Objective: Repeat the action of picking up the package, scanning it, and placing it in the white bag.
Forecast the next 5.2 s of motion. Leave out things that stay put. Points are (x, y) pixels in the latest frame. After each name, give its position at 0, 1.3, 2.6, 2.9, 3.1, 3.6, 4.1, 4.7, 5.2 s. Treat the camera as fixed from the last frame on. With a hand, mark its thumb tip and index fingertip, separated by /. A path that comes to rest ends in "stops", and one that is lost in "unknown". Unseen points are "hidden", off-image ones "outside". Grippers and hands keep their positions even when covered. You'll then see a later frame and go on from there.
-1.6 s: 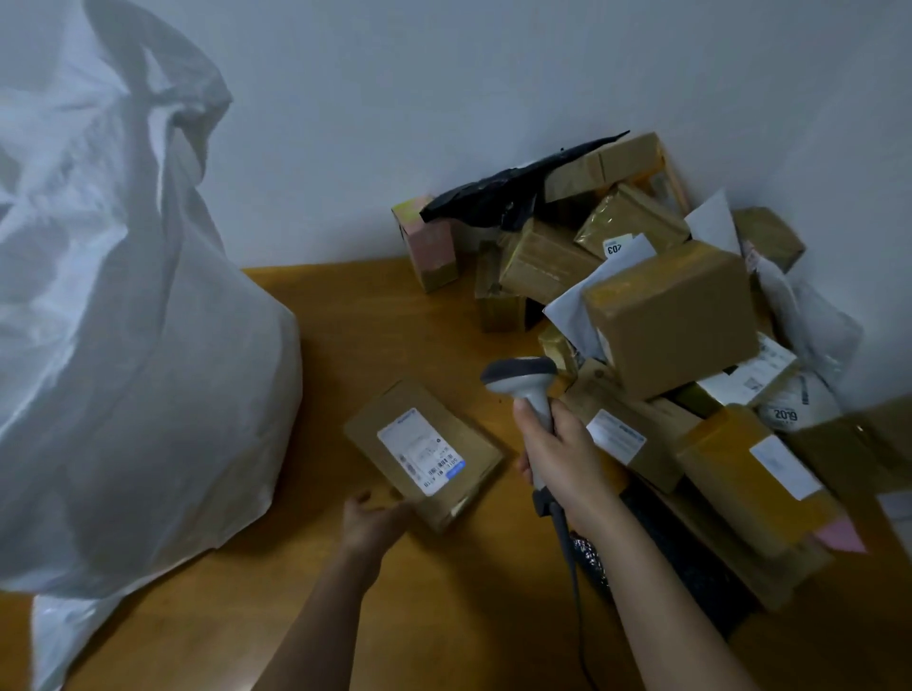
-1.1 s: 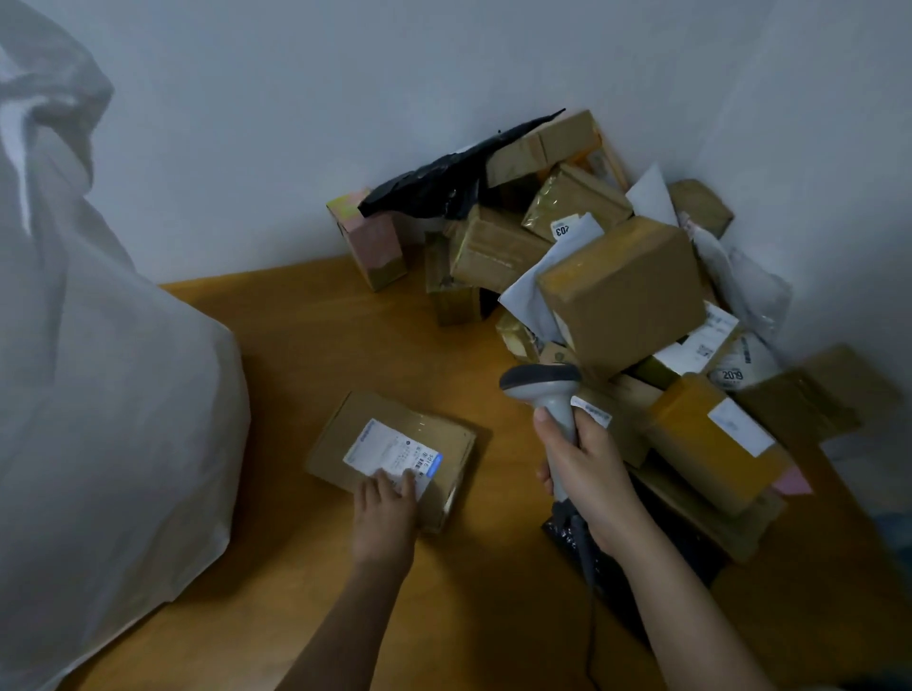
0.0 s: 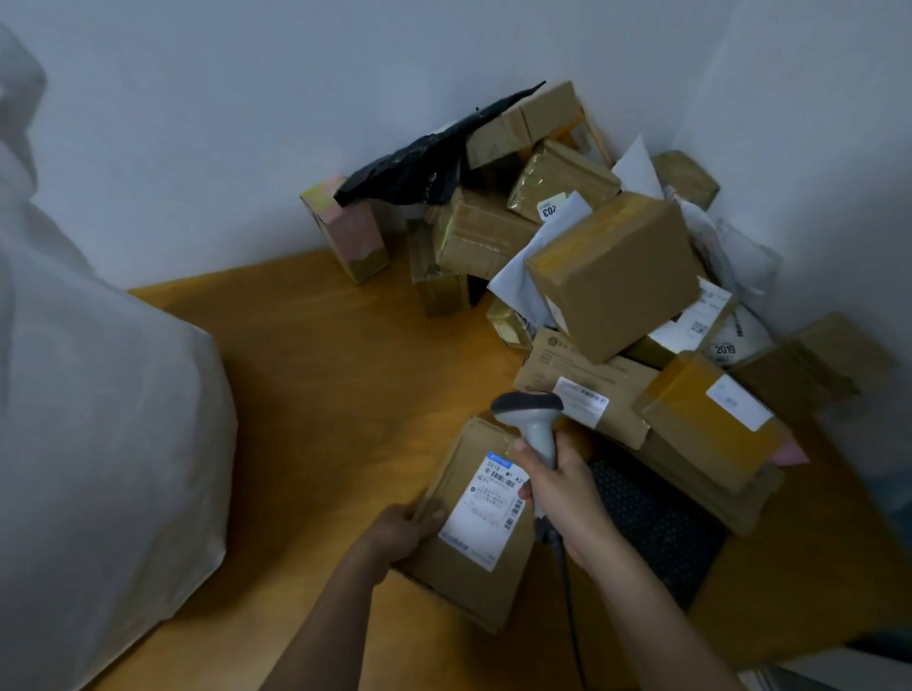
grey handheld barcode scanner: (537, 442) (577, 398) (253, 544) (401, 490) (612, 495) outside outside outside outside
flat brown box with white and blue label: (473, 521) (372, 380) outside outside outside hidden hidden hidden hidden
left hand: (444, 508)/(424, 518) (350, 447)/(339, 441) unknown
right hand: (516, 439)/(518, 438) (578, 349)/(526, 403) (221, 452)/(176, 554) (383, 431)/(347, 492) (613, 446)/(552, 483) outside outside outside outside

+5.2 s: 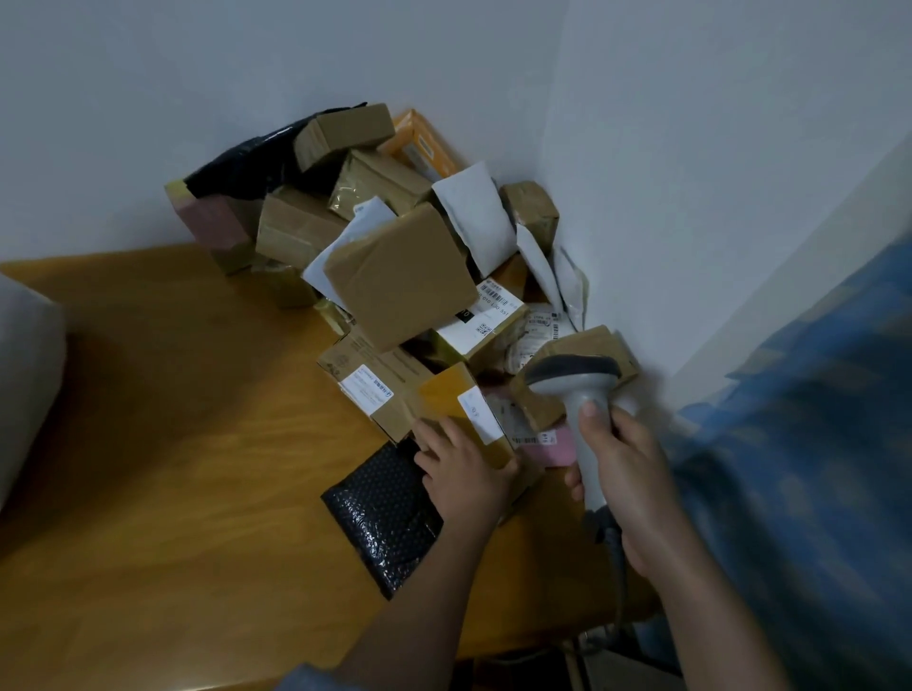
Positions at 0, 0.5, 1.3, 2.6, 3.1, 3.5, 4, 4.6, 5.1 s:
grey handheld barcode scanner: (586, 419) (555, 423) (484, 442) (495, 434) (428, 496) (366, 500) (78, 418) outside (181, 366)
small box with yellow tape: (462, 419) (421, 436) (332, 473) (319, 420) (283, 418) (261, 419) (55, 366) outside outside
left hand: (522, 456)/(445, 420) (481, 489)/(413, 440) (340, 503)/(308, 495) (263, 500)/(270, 505) (244, 503)/(242, 499) (217, 504)/(219, 501) outside outside (26, 391)/(63, 350)
right hand: (584, 399)/(562, 420) (552, 398)/(533, 419) (477, 416)/(461, 444) (477, 405)/(468, 442) (423, 452)/(400, 509) (354, 458)/(342, 513) (34, 366)/(57, 414) outside (179, 327)/(164, 368)

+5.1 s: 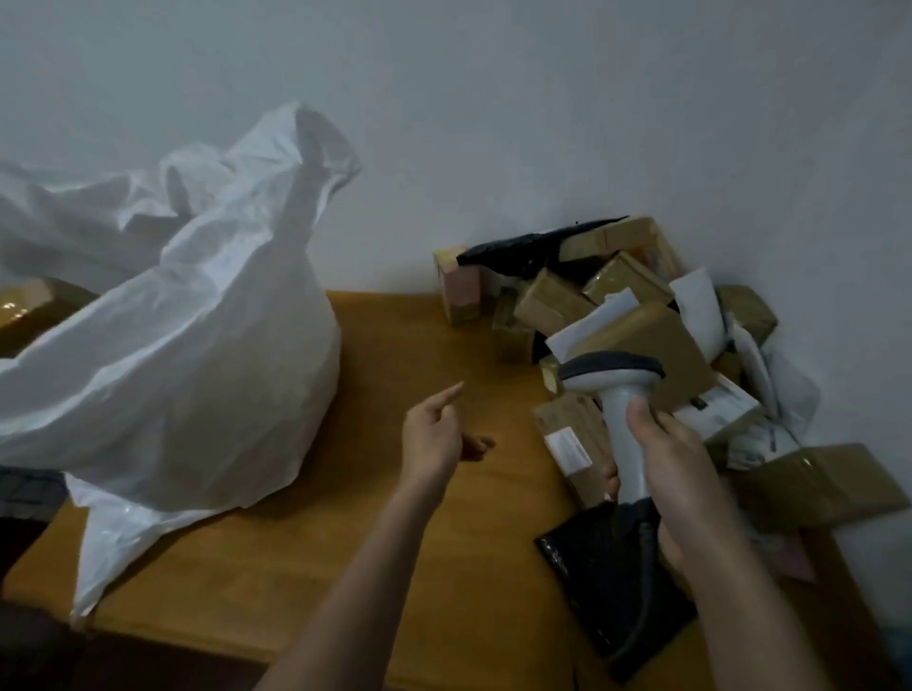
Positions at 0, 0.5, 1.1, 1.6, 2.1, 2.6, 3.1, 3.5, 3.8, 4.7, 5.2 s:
grey handheld barcode scanner: (623, 419) (754, 495) (786, 480) (698, 447) (655, 412) (665, 381) (655, 363) (574, 349) (517, 344) (714, 346) (755, 312)
black bubble mailer: (613, 584) (607, 594) (591, 537) (531, 447) (512, 405) (483, 390) (477, 377) (446, 340) (254, 209) hidden hidden
left hand: (443, 405)/(457, 380) (581, 612)/(615, 556) (561, 542)/(576, 536) (513, 464)/(534, 465) (518, 471)/(498, 433) (484, 438)/(462, 411) (474, 427)/(452, 399) (435, 398)/(406, 369) (240, 277)/(183, 270) (516, 349)/(508, 325) (620, 370)/(593, 330)
right hand: (631, 392)/(603, 417) (757, 473)/(734, 494) (796, 457)/(755, 467) (657, 441)/(669, 444) (631, 404)/(628, 418) (673, 350)/(632, 395) (663, 326)/(620, 368) (577, 315)/(541, 350) (516, 314)/(491, 338) (723, 321)/(693, 331) (765, 294)/(741, 300)

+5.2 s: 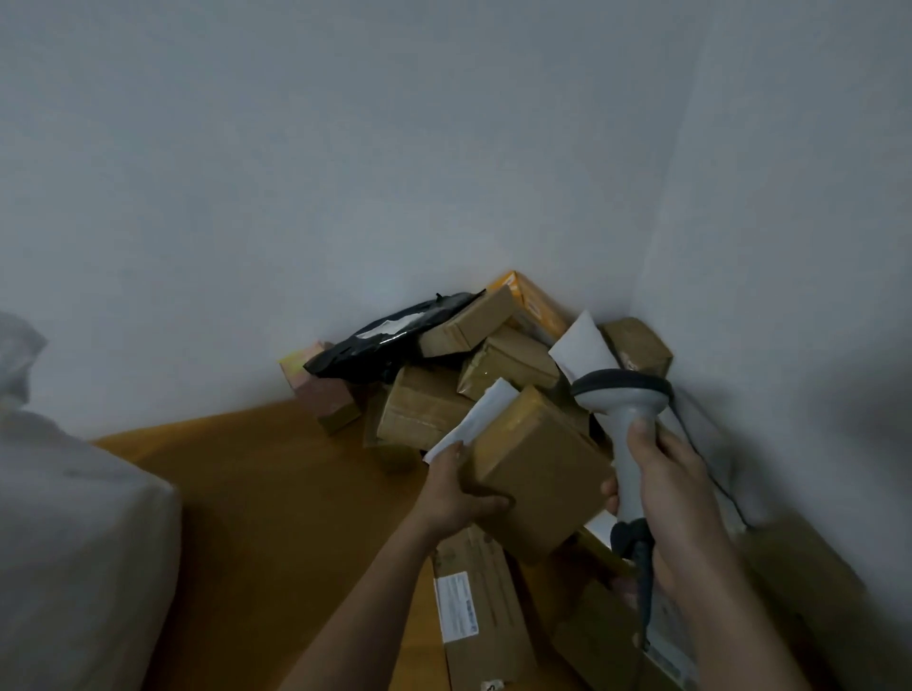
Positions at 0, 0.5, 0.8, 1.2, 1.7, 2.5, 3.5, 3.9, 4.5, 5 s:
grey handheld barcode scanner: (628, 437) (626, 447) (578, 502) (483, 623) (418, 689) (395, 654) outside outside outside (404, 589)
large brown cardboard box: (539, 473) (527, 487) (457, 489) (356, 551) outside (350, 518) (299, 386) outside outside outside
left hand: (505, 500)/(469, 441) (505, 530)/(460, 457) (447, 559)/(411, 455) (330, 602)/(270, 572) outside/(189, 542) (256, 605)/(244, 576) (65, 567)/(58, 505) unknown
right hand: (634, 412)/(610, 421) (623, 426)/(606, 444) (547, 454)/(565, 475) (399, 608)/(473, 557) outside/(444, 577) (379, 622)/(368, 635) outside outside outside (416, 545)/(384, 575)

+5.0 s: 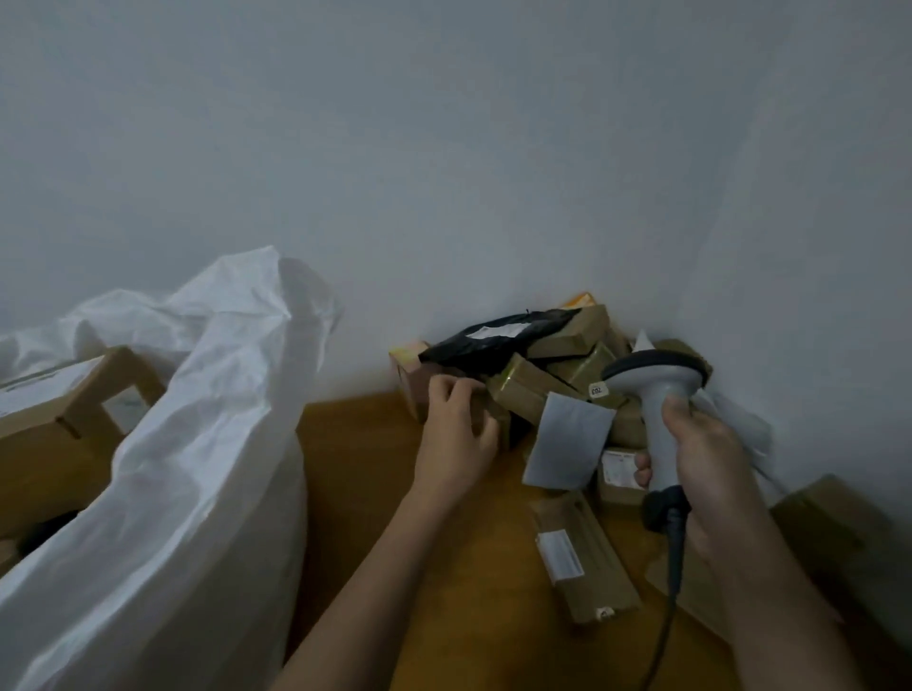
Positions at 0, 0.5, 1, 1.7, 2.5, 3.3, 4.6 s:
grey handheld barcode scanner: (661, 417) (684, 378) (681, 390) (675, 431) (617, 439) (647, 423) (546, 399)
pale grey poly mailer: (569, 442) (578, 431) (575, 450) (550, 430) (594, 520) (492, 434) (403, 330)
left hand: (489, 409)/(484, 383) (551, 430)/(526, 423) (539, 435)/(534, 461) (505, 429)/(493, 425) (566, 500)/(567, 428) (482, 471)/(475, 449) (349, 400)/(335, 366)
right hand: (670, 390)/(644, 413) (688, 363)/(673, 375) (686, 373)/(670, 384) (638, 426)/(655, 427) (619, 472)/(622, 418) (655, 403)/(623, 428) (550, 373)/(518, 398)

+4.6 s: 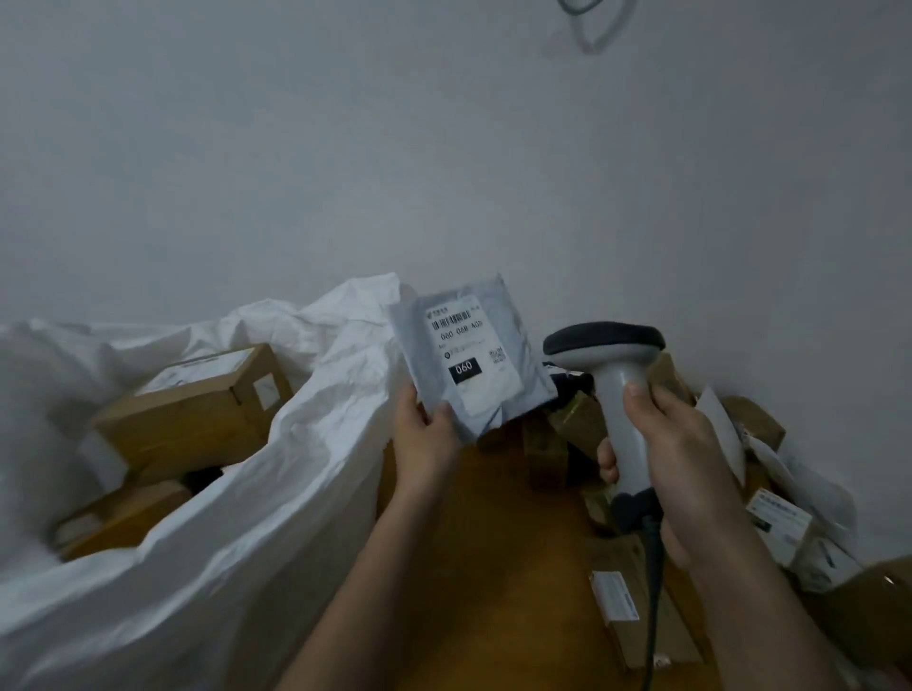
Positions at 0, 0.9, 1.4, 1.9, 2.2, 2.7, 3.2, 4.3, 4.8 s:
grey handheld barcode scanner: (620, 399) (609, 419) (750, 451) (756, 460) (762, 459) (743, 476) (725, 493) (688, 466) (707, 450)
pale grey poly mailer: (472, 358) (210, 390) stops
slim printed cardboard box: (641, 601) (641, 601) (641, 601) (635, 600) (629, 586) (627, 471) (632, 464) (559, 441) (565, 435)
left hand: (443, 398)/(433, 369) (445, 382)/(424, 335) (605, 549)/(611, 507) (608, 604)/(660, 585) (611, 619)/(632, 546) (614, 453)/(637, 479) (622, 470)/(618, 464) (525, 477)/(514, 473) (529, 468)/(513, 464)
right hand: (625, 378)/(596, 397) (609, 401)/(590, 414) (752, 434)/(733, 446) (756, 449)/(741, 458) (763, 447)/(747, 456) (720, 467)/(721, 472) (682, 489)/(704, 491) (693, 442)/(667, 458) (719, 424)/(685, 443)

